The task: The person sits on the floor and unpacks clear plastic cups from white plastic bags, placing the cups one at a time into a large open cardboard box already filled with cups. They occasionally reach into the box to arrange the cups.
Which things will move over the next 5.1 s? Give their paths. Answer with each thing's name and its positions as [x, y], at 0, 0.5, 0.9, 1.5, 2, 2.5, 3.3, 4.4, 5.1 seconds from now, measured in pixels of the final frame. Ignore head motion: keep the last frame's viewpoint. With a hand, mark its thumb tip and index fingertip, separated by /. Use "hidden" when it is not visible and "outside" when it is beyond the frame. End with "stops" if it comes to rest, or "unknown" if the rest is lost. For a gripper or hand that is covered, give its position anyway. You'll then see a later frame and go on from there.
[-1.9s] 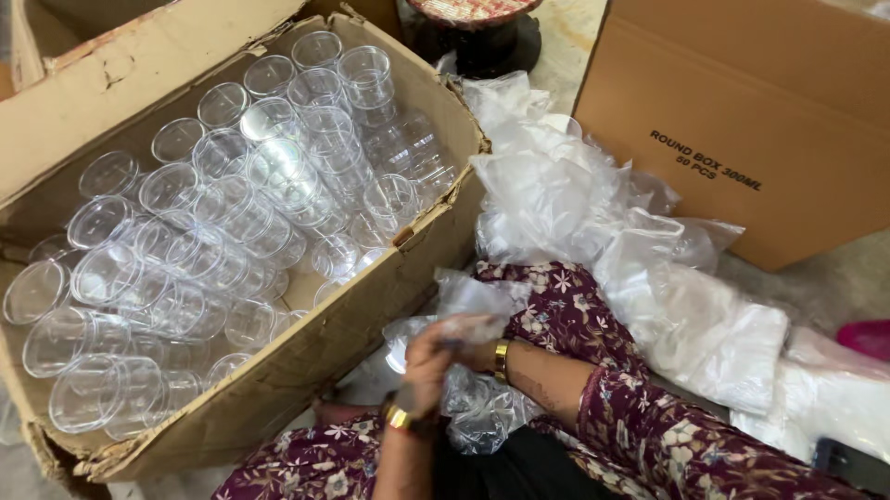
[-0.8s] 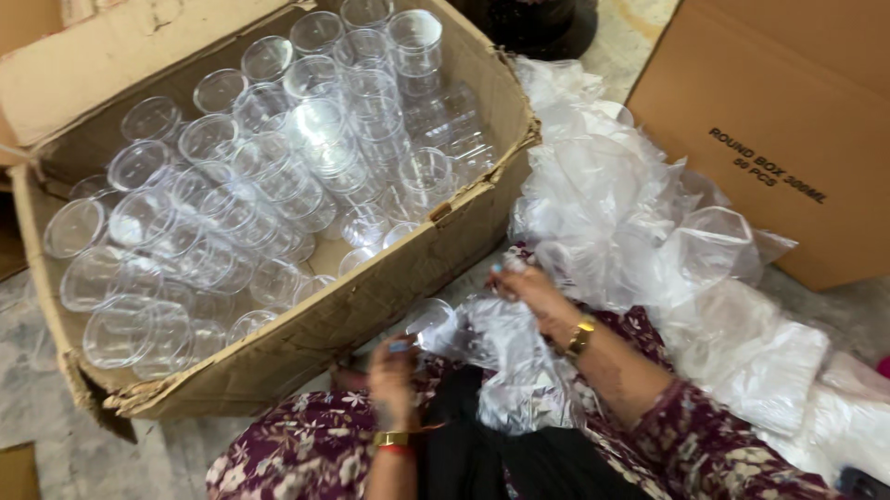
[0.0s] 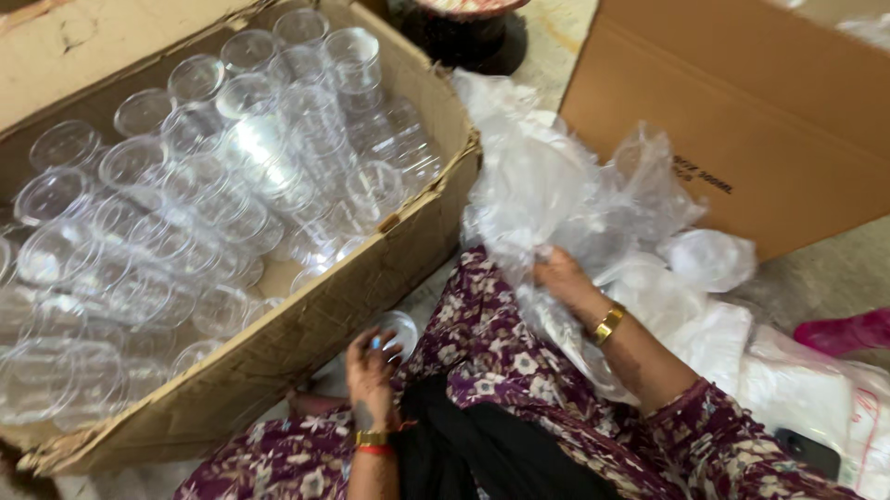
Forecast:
crumpled clear plastic bag: [563, 312] [354, 403] [442, 424] [474, 288] [444, 163] [438, 165] [365, 159] outside [139, 26]
left hand: [375, 343]/[375, 328] [311, 371]/[303, 335] [390, 403]/[390, 393] [401, 271]/[403, 276] [388, 163]/[393, 170] [350, 172]/[358, 166] [316, 161]/[319, 156] outside [113, 98]/[118, 60]
right hand: [523, 264]/[517, 259] [331, 323]/[320, 323] [411, 328]/[387, 335] [428, 244]/[424, 246] [403, 133]/[399, 137] [426, 142]/[430, 147] [343, 111]/[338, 111] [160, 228]/[161, 231] [100, 310]/[131, 307]

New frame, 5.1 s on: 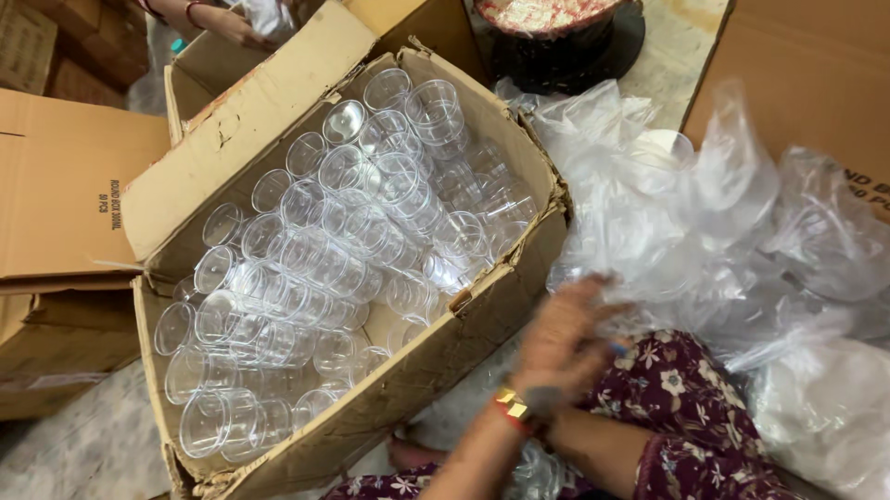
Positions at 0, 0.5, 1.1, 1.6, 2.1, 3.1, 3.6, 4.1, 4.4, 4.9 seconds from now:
short stack of clear plastic cups: [463, 239] [463, 239] [536, 254] [570, 251] [660, 249] [729, 263] [742, 288] [839, 450] [644, 430] [669, 402]
left hand: [609, 342]/[614, 300] [448, 249]/[440, 259] [522, 267]/[500, 264] [550, 258]/[524, 253] [622, 257]/[598, 237] [672, 267]/[648, 251] [662, 289]/[648, 247] outside/[663, 405] [600, 438]/[596, 422] [615, 399]/[582, 394]
right hand: [480, 465]/[492, 451] [486, 491]/[502, 477] [529, 490]/[525, 485] [564, 499]/[564, 495] [580, 492]/[586, 479] [639, 486]/[629, 484] outside [628, 415]/[626, 409] [658, 387]/[646, 383] [659, 369]/[652, 363]

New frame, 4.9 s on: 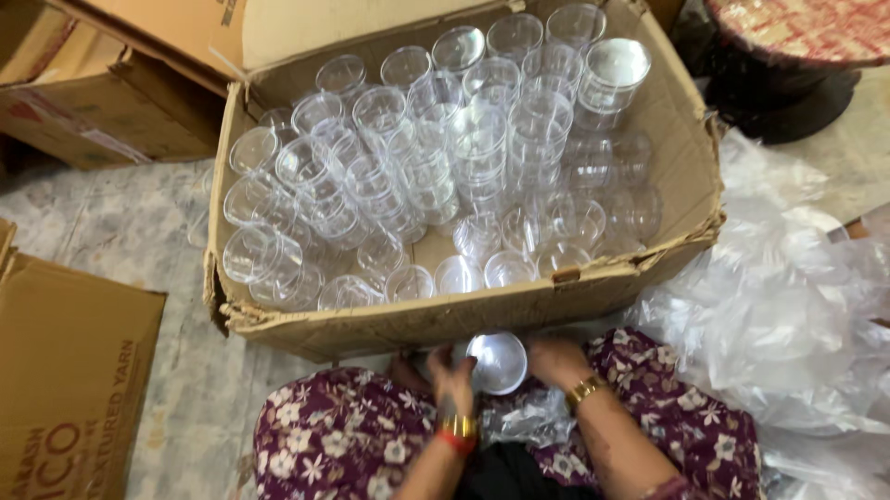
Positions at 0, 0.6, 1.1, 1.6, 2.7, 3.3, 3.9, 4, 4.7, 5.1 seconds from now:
short stack of clear plastic cups: [495, 364] [454, 399] [454, 399] [454, 399] hidden hidden hidden hidden hidden hidden
clear plastic cup: hidden [545, 245] [495, 265] [537, 263] [446, 459] [461, 452] outside stops
clear plastic cup: hidden hidden hidden hidden [442, 310] [442, 310] [442, 310] [442, 310] [442, 310] [451, 326]
left hand: [469, 352]/[448, 338] [519, 244]/[552, 231] [496, 288]/[489, 258] [531, 287]/[525, 237] [436, 451]/[428, 415] [459, 438]/[464, 409] [424, 470]/[411, 436] [404, 386]/[400, 371] [439, 308]/[439, 307] [448, 298]/[437, 301]
right hand: [528, 359]/[528, 354] [495, 378]/[499, 363] [497, 395]/[492, 373] [487, 395]/[479, 368] [489, 407]/[492, 398] [504, 426]/[506, 416] [496, 434]/[496, 424] [495, 437]/[496, 427] [496, 462]/[491, 430] [503, 458]/[497, 428]

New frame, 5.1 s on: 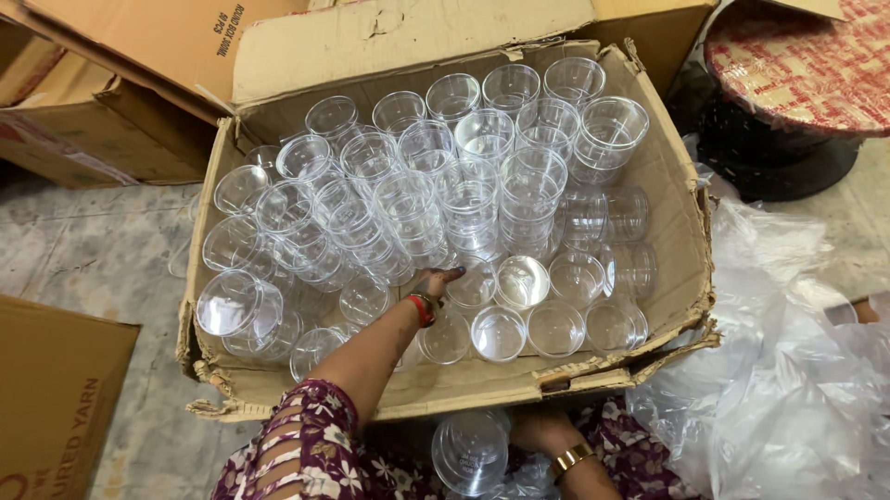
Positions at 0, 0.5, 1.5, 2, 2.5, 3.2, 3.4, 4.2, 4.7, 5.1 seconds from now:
thin clear plastic bag: [521, 482] [521, 482] [521, 482] [521, 482] [521, 482] [521, 482] [521, 482] outside outside outside
clear plastic cup: [470, 282] [484, 271] [558, 387] [567, 445] stops
clear plastic cup: [444, 336] [444, 336] [444, 336] [444, 336] [499, 350] [524, 396] [557, 425] [603, 491] stops
left hand: [463, 270]/[450, 276] [475, 253]/[443, 243] [517, 371]/[486, 347] [523, 293]/[511, 262] [501, 347]/[492, 310] [450, 367]/[453, 325] [520, 397]/[499, 363] outside/[615, 490] outside outside
right hand: [509, 423]/[503, 396] [513, 402]/[513, 377] [560, 398]/[562, 389] [559, 400]/[560, 397] [538, 418]/[542, 397] [549, 405]/[551, 397] [569, 398]/[569, 390] outside/[633, 471] outside outside

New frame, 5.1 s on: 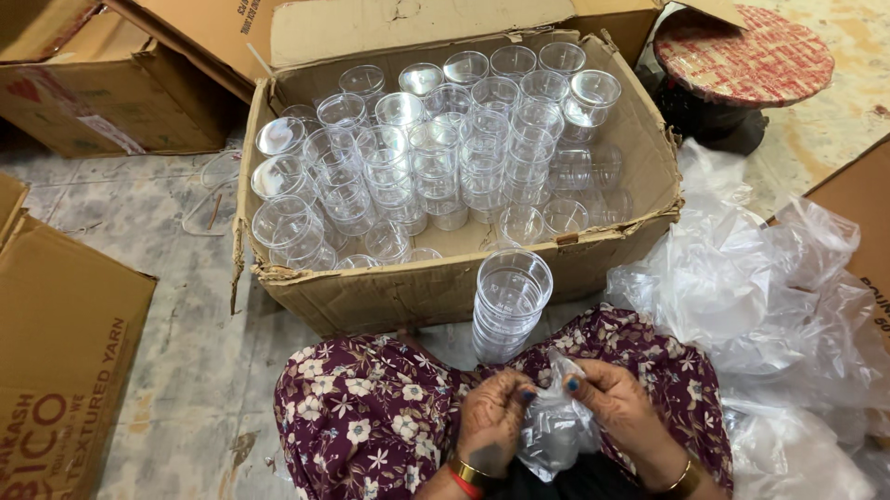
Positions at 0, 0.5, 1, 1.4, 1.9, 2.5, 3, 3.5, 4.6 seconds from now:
thin clear plastic bag: [556, 421] [551, 430] [515, 395] [531, 345] [542, 346] [618, 431] [652, 414] outside [856, 320]
left hand: [533, 385]/[532, 390] [519, 384]/[523, 396] [437, 340]/[441, 332] [480, 314]/[471, 312] [497, 334]/[495, 325] [567, 387]/[567, 373] [589, 396]/[607, 389] [626, 410]/[627, 399] [584, 438]/[583, 421]
right hand: [571, 382]/[557, 382] [589, 404]/[567, 396] [547, 385]/[552, 386] [554, 290]/[562, 297] [572, 313]/[568, 273] [649, 372]/[645, 348] [694, 426]/[643, 385] [867, 367]/outside outside

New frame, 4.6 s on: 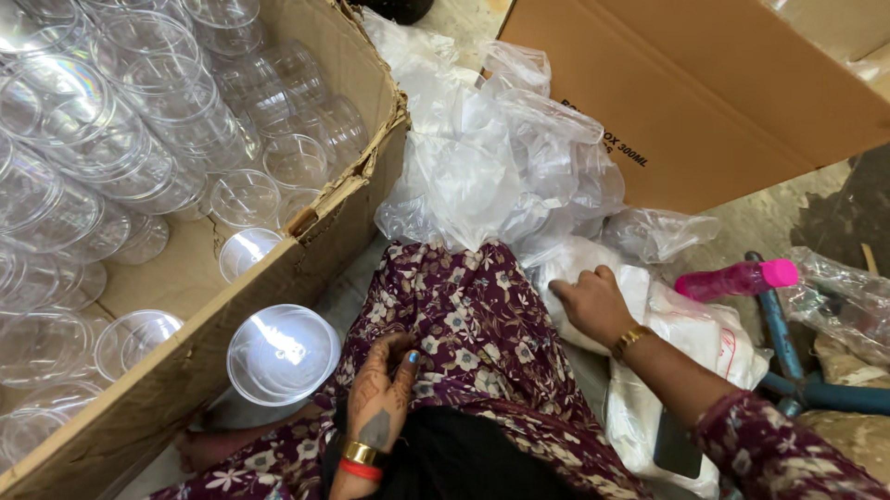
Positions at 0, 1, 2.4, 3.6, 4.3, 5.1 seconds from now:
flat white plastic bag: [577, 278] [570, 277] [400, 266] [423, 352] [407, 369] [414, 394]
left hand: [414, 355]/[405, 338] [401, 350]/[391, 328] [362, 369]/[364, 350] [376, 354]/[352, 330] [369, 348]/[366, 356] [356, 381]/[365, 372]
right hand: [561, 297]/[556, 290] [575, 268]/[575, 263] [448, 234]/[449, 221] [448, 280]/[439, 268] [398, 317]/[375, 324] [400, 335]/[396, 323]

